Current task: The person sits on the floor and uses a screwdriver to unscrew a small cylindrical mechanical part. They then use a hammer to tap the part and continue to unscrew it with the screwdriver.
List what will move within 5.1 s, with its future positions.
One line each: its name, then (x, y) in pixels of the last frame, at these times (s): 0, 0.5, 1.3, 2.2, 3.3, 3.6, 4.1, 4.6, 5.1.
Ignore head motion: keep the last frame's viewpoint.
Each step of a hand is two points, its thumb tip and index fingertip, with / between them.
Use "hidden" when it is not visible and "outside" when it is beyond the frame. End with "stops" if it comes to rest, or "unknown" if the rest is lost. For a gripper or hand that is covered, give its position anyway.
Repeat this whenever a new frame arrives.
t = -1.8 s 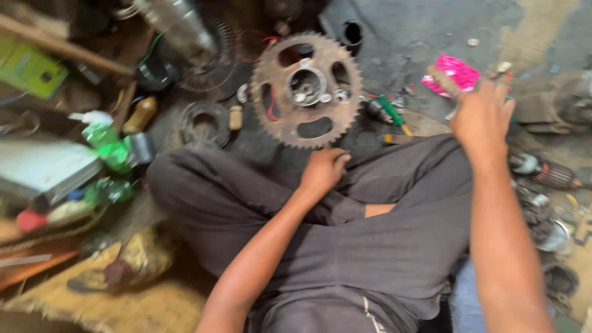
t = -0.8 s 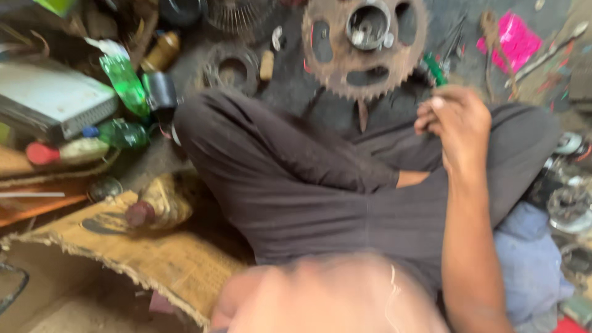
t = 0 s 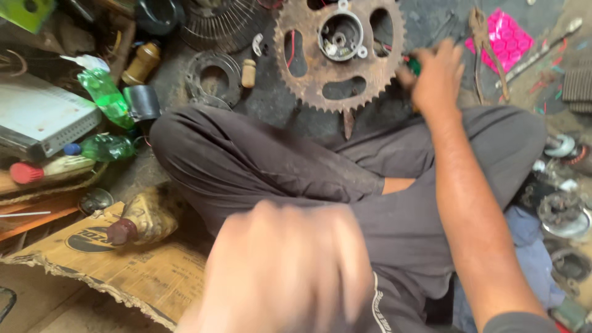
small cylindrical motor armature: (406, 74) (412, 71) (406, 158) (321, 149) (331, 153) (335, 155) (339, 154) (345, 151) (340, 137)
reddish-brown sandpaper piece: (348, 124) (348, 124) (348, 124) (348, 124) (374, 148) (390, 143) (375, 149) (390, 183) (372, 170)
left hand: (280, 314)/(297, 302) (363, 149)/(363, 144) (407, 134)/(407, 123) (332, 131)/(341, 143) (319, 121)/(359, 131) (346, 143)/(366, 136) (361, 154)/(366, 143) (343, 139)/(345, 135) (351, 138)/(342, 126)
right hand: (402, 68)/(412, 49) (406, 68)/(424, 67) (396, 167)/(436, 144) (375, 137)/(383, 133) (379, 154)/(380, 140) (394, 149)/(400, 145) (373, 158)/(378, 144) (382, 176)/(381, 169) (357, 170)/(382, 154)

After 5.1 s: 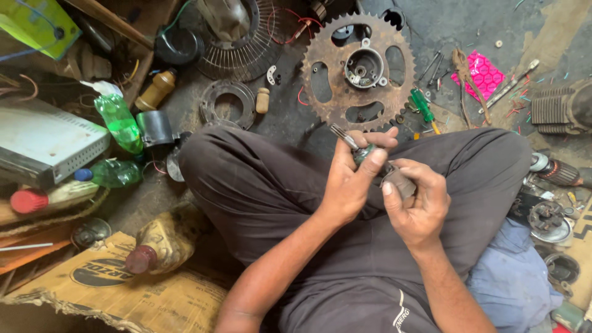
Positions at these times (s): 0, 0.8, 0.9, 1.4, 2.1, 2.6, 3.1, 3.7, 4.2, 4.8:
small cylindrical motor armature: (366, 154) (359, 149) (355, 148) (345, 143) (342, 136) (337, 132) (341, 140) (348, 152) stops
reddish-brown sandpaper piece: (400, 183) (392, 177) (387, 177) (367, 163) (367, 168) (366, 163) (367, 169) (359, 180) (368, 179) (369, 177)
left hand: (378, 154)/(367, 144) (329, 76)/(344, 110) (324, 77)/(339, 110) (311, 72)/(319, 116) (305, 71)/(314, 109) (304, 65)/(309, 104) (306, 77)/(311, 119) (324, 86)/(329, 124) (317, 90)/(325, 125) (316, 89)/(321, 122)
right hand: (383, 184)/(407, 168) (377, 169)/(388, 159) (371, 167)/(383, 158) (376, 163)/(373, 156) (354, 150)/(363, 146) (351, 151)/(359, 146) (353, 156)/(364, 155) (385, 156)/(377, 159) (361, 173)/(372, 172) (361, 169)/(369, 170)

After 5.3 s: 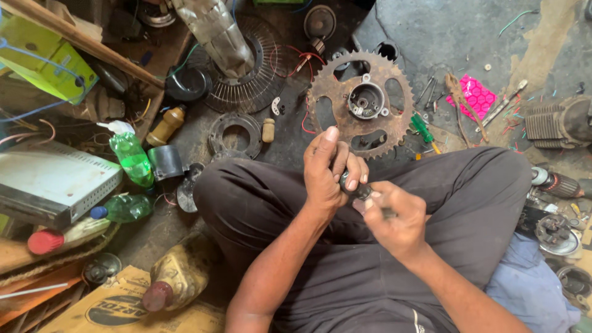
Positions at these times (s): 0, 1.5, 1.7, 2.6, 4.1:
left hand: (328, 129)/(334, 159) (321, 131)/(326, 159) (321, 132)/(326, 161) (325, 131)/(331, 165) (330, 136)/(336, 180)
right hand: (373, 201)/(381, 205) (372, 188)/(381, 191) (370, 207)/(378, 210) (371, 200)/(382, 202) (377, 202)/(389, 207)

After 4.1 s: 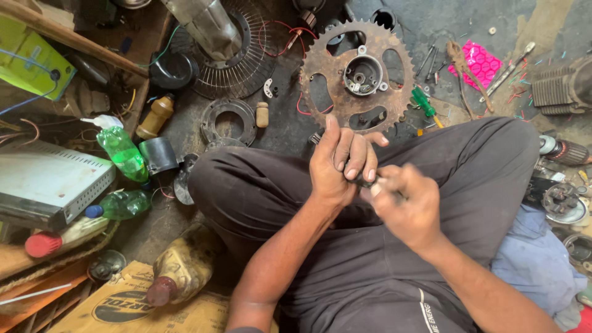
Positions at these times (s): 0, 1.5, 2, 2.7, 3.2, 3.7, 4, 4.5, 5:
small cylindrical motor armature: (352, 171) (354, 176) (363, 168) (359, 167) (362, 171) (367, 171) (361, 170) (366, 172) (369, 174)
reddish-brown sandpaper piece: (377, 195) (380, 193) (374, 194) (385, 189) (388, 190) (383, 195) (376, 193) (382, 199) (386, 201)
left hand: (325, 115)/(335, 162) (321, 117)/(329, 166) (331, 114)/(352, 149) (326, 109)/(337, 152) (329, 111)/(337, 155) (332, 110)/(340, 152) (327, 111)/(337, 150) (328, 113)/(340, 155) (334, 115)/(343, 159)
right hand: (378, 181)/(390, 186) (375, 192)/(384, 191) (386, 187)/(393, 185) (381, 176)/(395, 180) (381, 180)/(393, 182) (382, 173)/(388, 177) (384, 175)/(385, 178) (386, 173)/(391, 174) (390, 173)/(388, 177)

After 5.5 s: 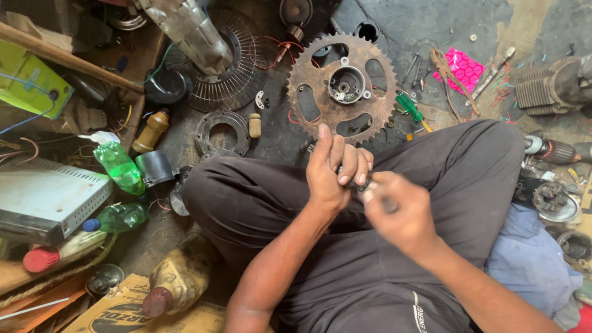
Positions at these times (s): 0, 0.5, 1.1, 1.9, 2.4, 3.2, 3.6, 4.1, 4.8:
small cylindrical motor armature: (354, 180) (354, 185) (314, 154) (365, 170) (367, 168) (371, 168) (316, 128) (326, 142) (325, 138)
reddish-brown sandpaper piece: (383, 203) (383, 206) (401, 176) (405, 167) (406, 174) (415, 168) (367, 168) (350, 134) (351, 139)
left hand: (318, 125)/(328, 166) (319, 128)/(328, 171) (327, 123)/(326, 155) (398, 163)/(398, 146) (396, 162)/(403, 154) (384, 158)/(388, 161) (277, 117)/(298, 121) (335, 149)/(316, 127) (331, 151)/(317, 124)
right hand: (375, 188)/(383, 191) (374, 197)/(382, 194) (424, 149)/(393, 166) (416, 174)/(408, 160) (411, 174)/(414, 166) (424, 168)/(422, 162) (369, 154)/(366, 148) (352, 134)/(350, 130) (339, 130)/(343, 127)

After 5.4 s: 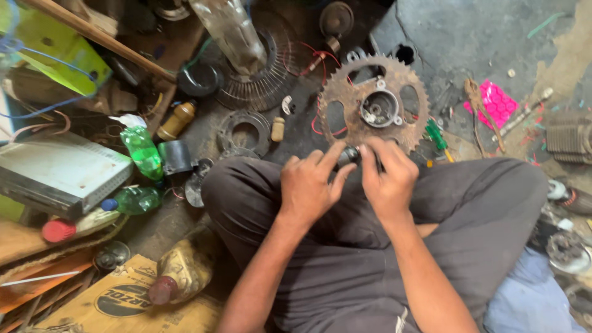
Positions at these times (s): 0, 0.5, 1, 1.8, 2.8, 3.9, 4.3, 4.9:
reddish-brown sandpaper piece: (376, 157) (370, 156) (371, 151) (374, 145) (376, 149) (377, 153) (376, 144) (382, 159)
right hand: (365, 151)/(367, 145) (364, 146)/(365, 137) (363, 143)/(363, 135) (364, 144)/(364, 138) (365, 142)/(365, 135) (367, 143)/(368, 134) (366, 137)/(368, 129) (371, 144)/(375, 137)

